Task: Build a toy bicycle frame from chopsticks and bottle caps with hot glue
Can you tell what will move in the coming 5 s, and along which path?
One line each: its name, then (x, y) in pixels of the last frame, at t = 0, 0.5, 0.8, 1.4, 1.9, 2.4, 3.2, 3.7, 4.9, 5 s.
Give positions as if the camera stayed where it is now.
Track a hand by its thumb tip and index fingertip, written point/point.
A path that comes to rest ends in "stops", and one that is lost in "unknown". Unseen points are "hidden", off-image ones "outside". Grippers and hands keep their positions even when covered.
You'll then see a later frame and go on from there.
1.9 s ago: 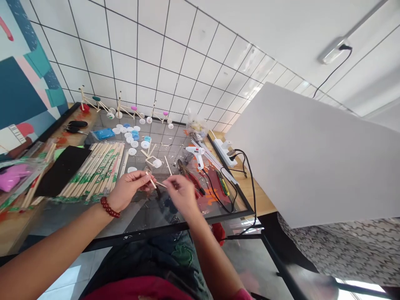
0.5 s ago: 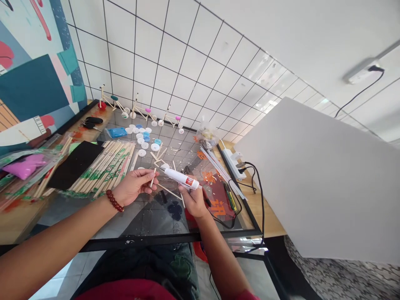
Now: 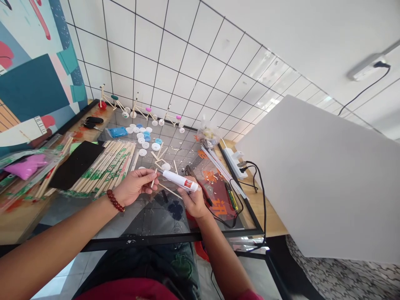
white hot glue gun: (181, 181) (181, 182) (181, 182) (181, 182) (181, 182) (181, 182) (180, 181) (182, 180) (189, 178) (188, 178)

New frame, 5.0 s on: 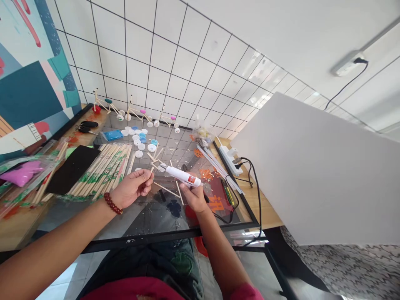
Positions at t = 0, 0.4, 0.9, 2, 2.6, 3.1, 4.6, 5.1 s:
white hot glue gun: (184, 177) (179, 178) (178, 179) (206, 165) stops
small black strip: (162, 197) (162, 197) (162, 197) (162, 197) (162, 197) (162, 197) (152, 178) (151, 172)
right hand: (181, 185)/(180, 177) (178, 186)/(178, 178) (176, 188)/(176, 181) (202, 169)/(204, 164) (202, 171)/(206, 166) (173, 200)/(174, 201) (149, 182)/(152, 182) (153, 176)/(153, 178)

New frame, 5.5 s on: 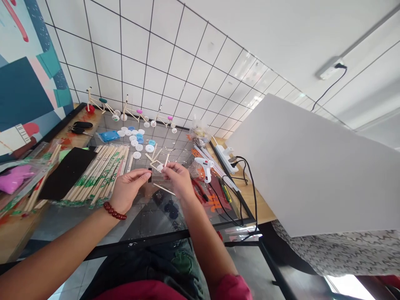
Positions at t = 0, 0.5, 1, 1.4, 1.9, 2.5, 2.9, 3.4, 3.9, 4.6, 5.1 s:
short wooden chopstick piece: (166, 162) (163, 138) (149, 140) (147, 146) (158, 160) (162, 173) (158, 175) stops
small black strip: (150, 172) (139, 165) (134, 162) (134, 162) (143, 166) (151, 172) stops
left hand: (153, 174)/(151, 172) (143, 166)/(139, 164) (137, 164)/(131, 160) (139, 164)/(132, 161) (146, 170)/(143, 168) (152, 177)/(151, 172) stops
right hand: (163, 168)/(164, 167) (162, 141)/(163, 142) (152, 142)/(151, 142) (151, 147)/(149, 147) (165, 162)/(161, 163) (168, 175)/(165, 176) (163, 179)/(161, 178) stops

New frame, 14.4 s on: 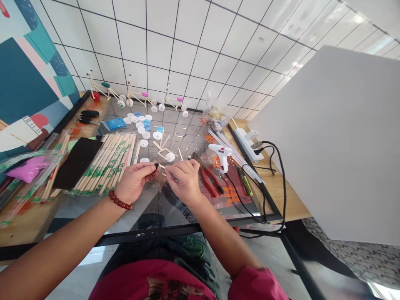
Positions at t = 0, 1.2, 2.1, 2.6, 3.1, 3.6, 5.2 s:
small black strip: (156, 166) (157, 166) (161, 163) (158, 167) (158, 168) (158, 166) (147, 190)
left hand: (158, 167)/(155, 165) (157, 163)/(156, 165) (153, 158)/(152, 165) (160, 166)/(160, 168) (161, 170)/(160, 172) (162, 169)/(160, 166) (151, 188)/(148, 187)
right hand: (168, 169)/(166, 172) (168, 170)/(164, 172) (172, 166)/(171, 167) (169, 169)/(167, 170) (171, 169)/(167, 170) (169, 170)/(168, 171) (236, 184)/(233, 182)

